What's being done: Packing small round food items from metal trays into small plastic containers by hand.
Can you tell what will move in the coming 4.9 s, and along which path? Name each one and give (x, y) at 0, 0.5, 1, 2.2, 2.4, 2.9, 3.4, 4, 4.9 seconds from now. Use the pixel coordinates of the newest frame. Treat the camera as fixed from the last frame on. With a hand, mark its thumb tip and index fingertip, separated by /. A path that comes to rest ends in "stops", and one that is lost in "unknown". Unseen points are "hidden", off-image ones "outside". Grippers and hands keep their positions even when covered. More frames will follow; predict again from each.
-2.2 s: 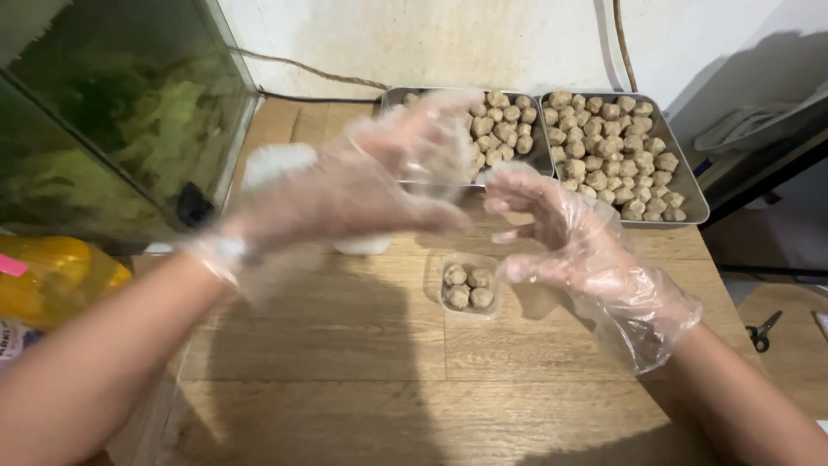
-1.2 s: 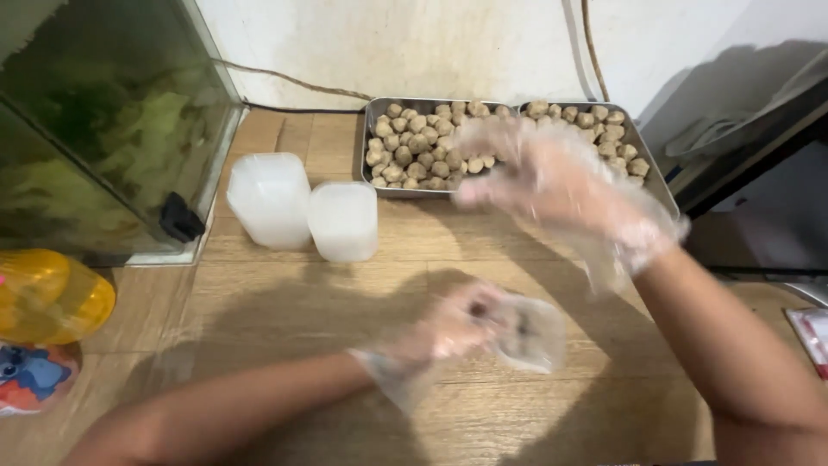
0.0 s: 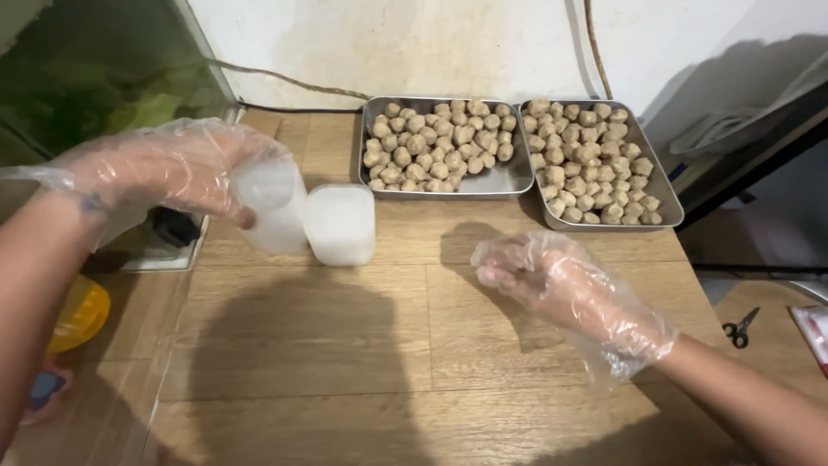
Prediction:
small clear plastic container: (264, 186) (261, 174) (474, 349) (480, 343) (480, 343) (480, 343) (480, 343) (469, 333) (466, 317)
handful of meatballs: hidden hidden hidden (465, 143) (482, 197) (467, 311) (484, 329) (469, 325) (453, 320)
handful of meatballs: hidden hidden hidden hidden hidden (481, 158) (478, 161) (475, 331) (474, 313)
left hand: (244, 222)/(285, 170) (235, 214)/(278, 156) (467, 389)/(500, 308) (466, 132)/(465, 126) (497, 203)/(503, 216) (458, 310)/(486, 304) (477, 312)/(474, 326) (480, 371)/(478, 301) (472, 357)/(470, 276)
right hand: (516, 257)/(516, 235) (540, 270)/(524, 268) (502, 262)/(493, 254) (533, 252)/(523, 238) (535, 223)/(523, 207) (474, 175)/(471, 173) (469, 179)/(466, 170) (493, 312)/(479, 288) (491, 328)/(459, 321)

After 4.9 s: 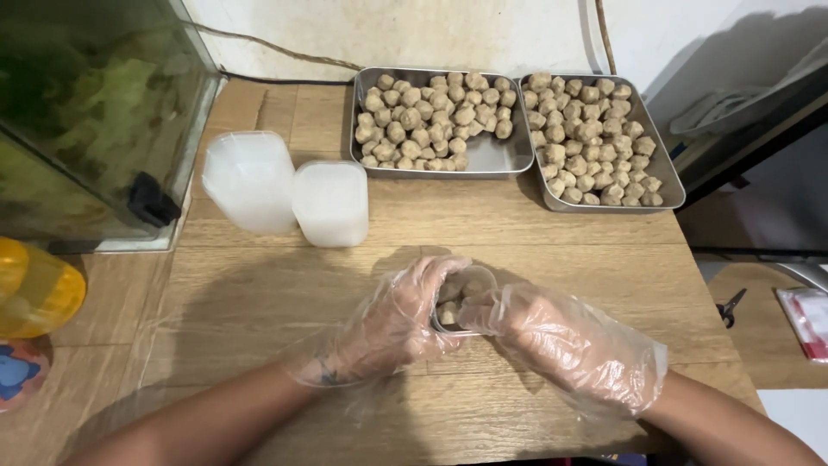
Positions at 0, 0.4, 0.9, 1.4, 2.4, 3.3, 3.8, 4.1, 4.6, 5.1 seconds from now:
small clear plastic container: (464, 302) (461, 300) (450, 289) (447, 296) (456, 288) (443, 272) (450, 277) (449, 276) (455, 280) (460, 283)
clear plastic lid: (330, 192) (330, 192) (330, 192) (327, 193) (487, 297) (510, 383) (490, 243) (456, 266) (455, 275) (459, 279)
handful of meatballs: (450, 304) (444, 301) (436, 290) (435, 296) (441, 291) (428, 275) (434, 279) (432, 278) (439, 281) (445, 287)
handful of meatballs: (474, 298) (471, 300) (460, 288) (459, 294) (464, 286) (449, 267) (458, 272) (458, 274) (465, 279) (470, 285)
left hand: (469, 342)/(468, 259) (458, 340)/(461, 264) (460, 338)/(452, 239) (462, 335)/(457, 234) (471, 327)/(456, 225) (445, 305)/(437, 226) (444, 309)/(436, 220) (453, 319)/(435, 224) (457, 329)/(454, 237) (444, 274)/(443, 249)
right hand: (492, 314)/(457, 306) (505, 179)/(500, 156) (482, 137)/(479, 147) (338, 237)/(312, 146) (539, 258)/(498, 253) (502, 374)/(502, 365) (513, 257)/(520, 248) (492, 299)/(479, 280) (462, 313)/(467, 279) (481, 328)/(446, 271)

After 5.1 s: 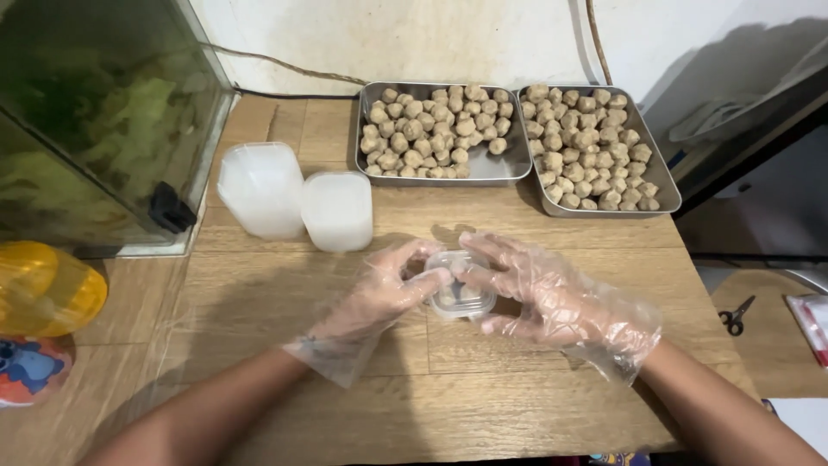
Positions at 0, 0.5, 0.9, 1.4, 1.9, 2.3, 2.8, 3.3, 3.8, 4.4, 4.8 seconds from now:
small clear plastic container: (461, 286) (516, 317) (575, 350) hidden hidden hidden hidden hidden hidden hidden hidden
clear plastic lid: (461, 283) (518, 313) (575, 346) hidden hidden hidden hidden hidden hidden hidden hidden
small clear plastic container: (259, 176) (259, 176) (259, 176) (259, 176) (260, 176) (258, 172) (459, 273) (459, 280) (460, 273) (451, 267) (451, 273)
handful of meatballs: hidden hidden hidden hidden hidden (497, 145) (488, 139) (459, 151) (473, 213) (450, 260) (449, 267)
left hand: (446, 278)/(445, 254) (501, 308)/(507, 289) (573, 343)/(571, 337) (271, 188)/(275, 175) (258, 196)/(225, 203) (234, 169)/(226, 217) (439, 293)/(464, 294) (462, 310)/(453, 308) (450, 307)/(448, 301) (438, 299)/(436, 296) (448, 303)/(444, 296)
right hand: (482, 329)/(448, 273) (547, 105)/(532, 121) outside (483, 129)/(479, 140) (533, 180)/(515, 177) (546, 202)/(528, 197) (490, 154)/(482, 152) (456, 163)/(454, 154) (479, 207)/(478, 197) (467, 232)/(469, 210) (461, 273)/(465, 242)

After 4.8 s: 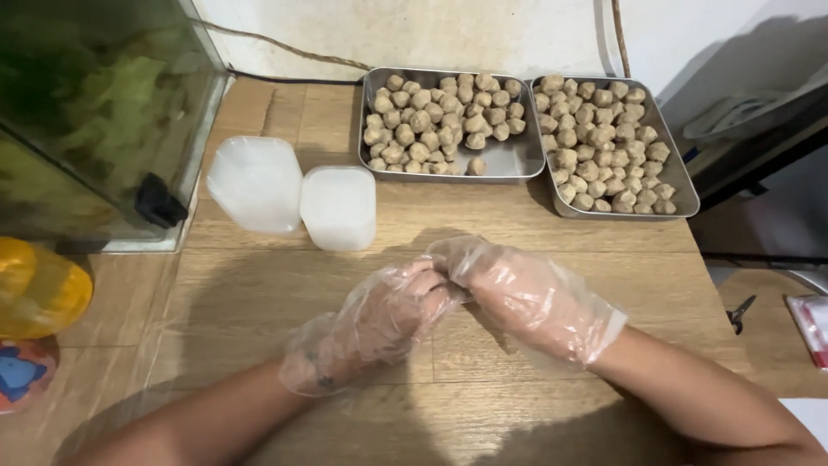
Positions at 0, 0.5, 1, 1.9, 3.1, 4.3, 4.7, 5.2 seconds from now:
small clear plastic container: (457, 274) (469, 276) (471, 276) (466, 277) (468, 275) (462, 276) (543, 323) hidden
clear plastic lid: (338, 197) (338, 197) (338, 197) (338, 197) (341, 201) (459, 268) (547, 319) hidden
handful of meatballs: (455, 269) (470, 269) (470, 269) (470, 269) (470, 269) (459, 268) (542, 319) hidden
beige meatball: (476, 166) (459, 164) (466, 163) (459, 286) (457, 292) hidden hidden hidden
left hand: (453, 307)/(449, 299) (454, 313)/(457, 303) (462, 310)/(463, 277) (448, 312)/(440, 287) (345, 235)/(382, 164) (438, 269)/(432, 250) (516, 312)/(516, 284) (532, 325)/(538, 312)
right hand: (466, 275)/(471, 240) (447, 181)/(451, 145) (461, 180)/(463, 166) (465, 288)/(470, 272) (559, 216)/(538, 201) (467, 288)/(458, 235) (451, 144)/(447, 126) (405, 99)/(403, 111)

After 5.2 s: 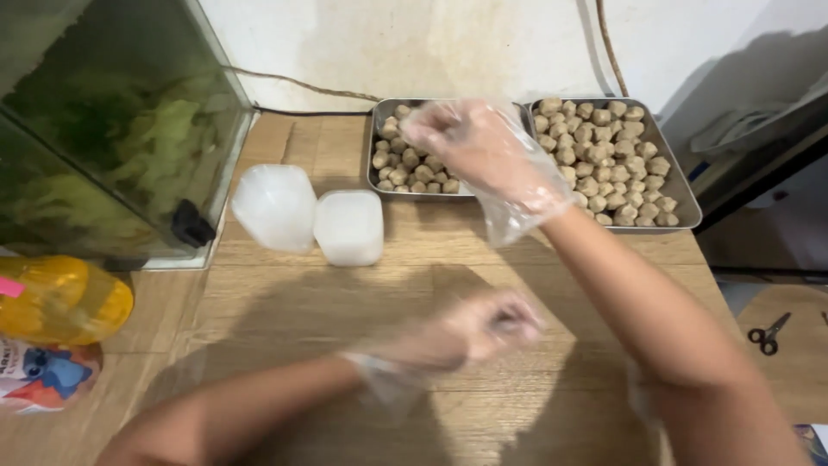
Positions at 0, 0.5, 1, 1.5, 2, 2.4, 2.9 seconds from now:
small clear plastic container: (272, 195) (280, 195) (276, 193) (374, 172) (478, 282) (478, 278) (475, 271)
handful of meatballs: hidden hidden (508, 148) (512, 149) (495, 155) (477, 272) (476, 268)
left hand: (531, 336)/(537, 324) (224, 245)/(270, 211) (264, 207)/(260, 216) (355, 246)/(367, 227) (479, 318)/(469, 316) (477, 311)/(469, 311) (470, 301)/(466, 301)
right hand: (404, 129)/(404, 139) (511, 220)/(512, 213) (523, 263)/(520, 252) (512, 177)/(502, 154) (499, 182)/(498, 175) (467, 293)/(454, 278) (508, 271)/(494, 258)

